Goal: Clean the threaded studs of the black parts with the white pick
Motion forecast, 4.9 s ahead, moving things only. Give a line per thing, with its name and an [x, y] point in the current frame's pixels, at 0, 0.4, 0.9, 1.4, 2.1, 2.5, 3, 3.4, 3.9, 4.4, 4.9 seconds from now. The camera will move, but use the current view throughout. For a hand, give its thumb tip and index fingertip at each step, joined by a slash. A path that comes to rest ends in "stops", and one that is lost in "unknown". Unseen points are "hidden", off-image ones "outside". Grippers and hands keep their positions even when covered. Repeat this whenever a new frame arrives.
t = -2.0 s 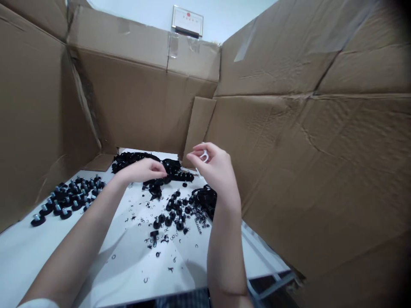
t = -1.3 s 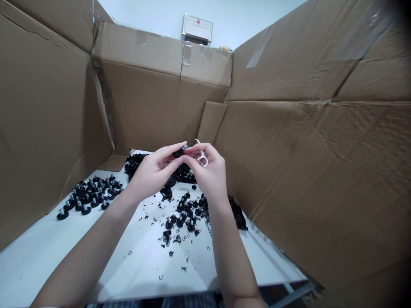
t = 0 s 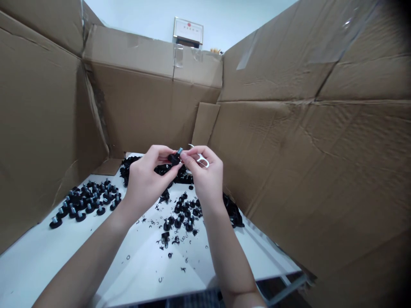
white plastic floss pick: [200, 158] [202, 159] [218, 154] [205, 159] [233, 153] [215, 155] [213, 153] [213, 152] [204, 154] [203, 155] [198, 155]
left hand: [181, 164]/[173, 155] [181, 164]/[175, 160] [177, 159]/[179, 154] [177, 157]/[181, 157] [175, 161]/[173, 157] [172, 153]/[178, 160] [171, 155]/[177, 151] [169, 153]/[182, 158] [170, 151]/[180, 160] stops
right hand: [182, 153]/[187, 156] [183, 154]/[189, 156] [199, 147]/[206, 151] [186, 157]/[192, 157] [218, 146]/[221, 151] [204, 150]/[202, 151] [208, 154]/[202, 146] [205, 150]/[198, 140] [195, 156]/[187, 154] [194, 157]/[186, 155] [189, 157]/[181, 155]

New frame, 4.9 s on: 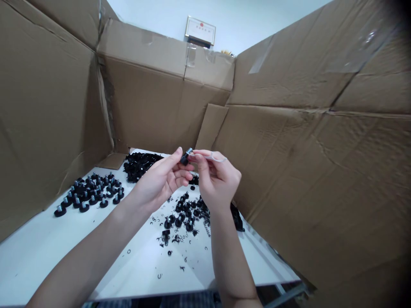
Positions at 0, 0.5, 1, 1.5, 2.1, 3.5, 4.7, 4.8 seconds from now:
white plastic floss pick: [208, 157] [208, 161] [215, 158] [232, 155] [246, 152] [213, 158] [222, 150] [213, 155]
black knob with threaded stud: [186, 157] [184, 161] [190, 165] [181, 161] [168, 150] [184, 161] [176, 159] [178, 159]
left hand: [182, 149]/[190, 159] [186, 148]/[182, 167] [193, 171]/[192, 163] [183, 169]/[180, 160] [170, 156]/[167, 152] [185, 167]/[181, 159] [174, 149]/[182, 159] [176, 150]/[183, 163]
right hand: [198, 157]/[191, 155] [192, 165]/[193, 157] [200, 155]/[204, 156] [219, 148]/[223, 149] [230, 145]/[235, 147] [206, 154]/[199, 152] [203, 156]/[210, 142] [193, 164]/[200, 148]

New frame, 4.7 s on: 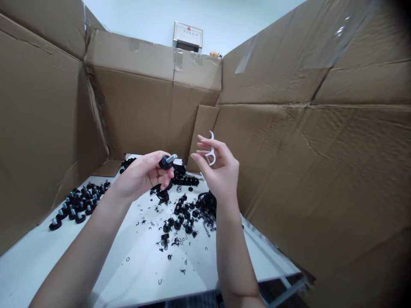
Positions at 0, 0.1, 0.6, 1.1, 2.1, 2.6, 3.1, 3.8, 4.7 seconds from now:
white plastic floss pick: [211, 150] [202, 156] [201, 161] [196, 158] [234, 155] [230, 153] [230, 153] [229, 151] [198, 167]
black knob with threaded stud: [167, 162] [168, 162] [177, 169] [179, 160] [151, 162] hidden hidden hidden hidden
black knob with threaded stud: hidden hidden hidden hidden hidden hidden hidden [177, 207] [178, 172]
left hand: [164, 152]/[173, 161] [166, 154]/[174, 165] [172, 159]/[178, 172] [176, 157]/[174, 163] [147, 157]/[154, 153] [117, 164]/[113, 162] unknown
right hand: [193, 157]/[199, 143] [183, 166]/[188, 149] [181, 168]/[188, 162] [184, 161]/[186, 155] [232, 156]/[235, 156] [229, 154]/[231, 155] [228, 153]/[229, 154] [226, 150]/[227, 153] [189, 167]/[196, 167]

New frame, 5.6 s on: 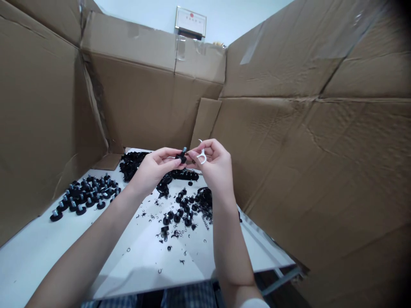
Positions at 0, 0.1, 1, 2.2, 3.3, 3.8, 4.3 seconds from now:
white plastic floss pick: [202, 153] [205, 152] [202, 152] [217, 142] [206, 152] [205, 156] [222, 155]
left hand: [183, 161]/[182, 153] [182, 160]/[182, 153] [189, 164]/[180, 157] [174, 148]/[181, 151] [177, 150]/[185, 159] [181, 152]/[189, 162] [182, 154]/[191, 164]
right hand: [190, 151]/[198, 153] [194, 150]/[202, 151] [186, 153]/[196, 150] [215, 138]/[204, 139] [201, 149]/[193, 152] [198, 152]/[188, 154] [218, 153]/[207, 148]

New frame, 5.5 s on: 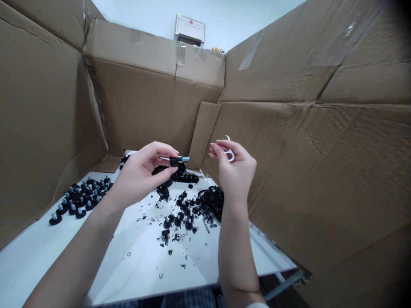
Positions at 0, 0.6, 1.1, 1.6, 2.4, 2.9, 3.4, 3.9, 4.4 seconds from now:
white plastic floss pick: [229, 151] [207, 160] [201, 163] [202, 162] [208, 159] [206, 165] [212, 153] [217, 150] [201, 160]
left hand: [176, 168]/[175, 158] [181, 162]/[175, 148] [181, 160]/[175, 150] [179, 161]/[175, 150] [185, 168]/[181, 154] [184, 171]/[184, 159] [179, 169]/[181, 157] [176, 159]/[174, 149] [179, 167]/[183, 156]
right hand: [214, 146]/[215, 145] [197, 158]/[189, 153] [193, 159]/[187, 163] [193, 159]/[187, 162] [201, 155]/[193, 156] [187, 167]/[191, 164] [197, 156]/[203, 154] [204, 148]/[207, 146] [184, 162]/[188, 159]

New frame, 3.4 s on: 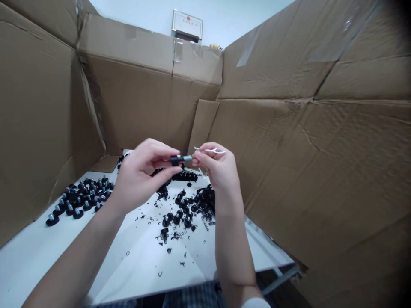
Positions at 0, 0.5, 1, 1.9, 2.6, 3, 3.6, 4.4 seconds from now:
white plastic floss pick: [210, 151] [215, 148] [198, 158] [212, 153] [238, 149] [233, 147] [202, 157] [223, 154]
black knob with threaded stud: [179, 160] [172, 153] [175, 158] [179, 159] [170, 152] [170, 154] [173, 158] [175, 156]
left hand: [176, 168]/[178, 156] [174, 158]/[171, 147] [177, 166]/[180, 154] [177, 164]/[179, 155] [170, 159]/[168, 148] [171, 157]/[169, 149] [172, 152]/[179, 155] [174, 162]/[172, 153]
right hand: [195, 154]/[201, 152] [201, 146]/[205, 144] [182, 160]/[186, 157] [199, 147]/[203, 148] [224, 141]/[231, 143] [223, 138]/[225, 141] [185, 154]/[185, 135] [208, 143]/[207, 150]

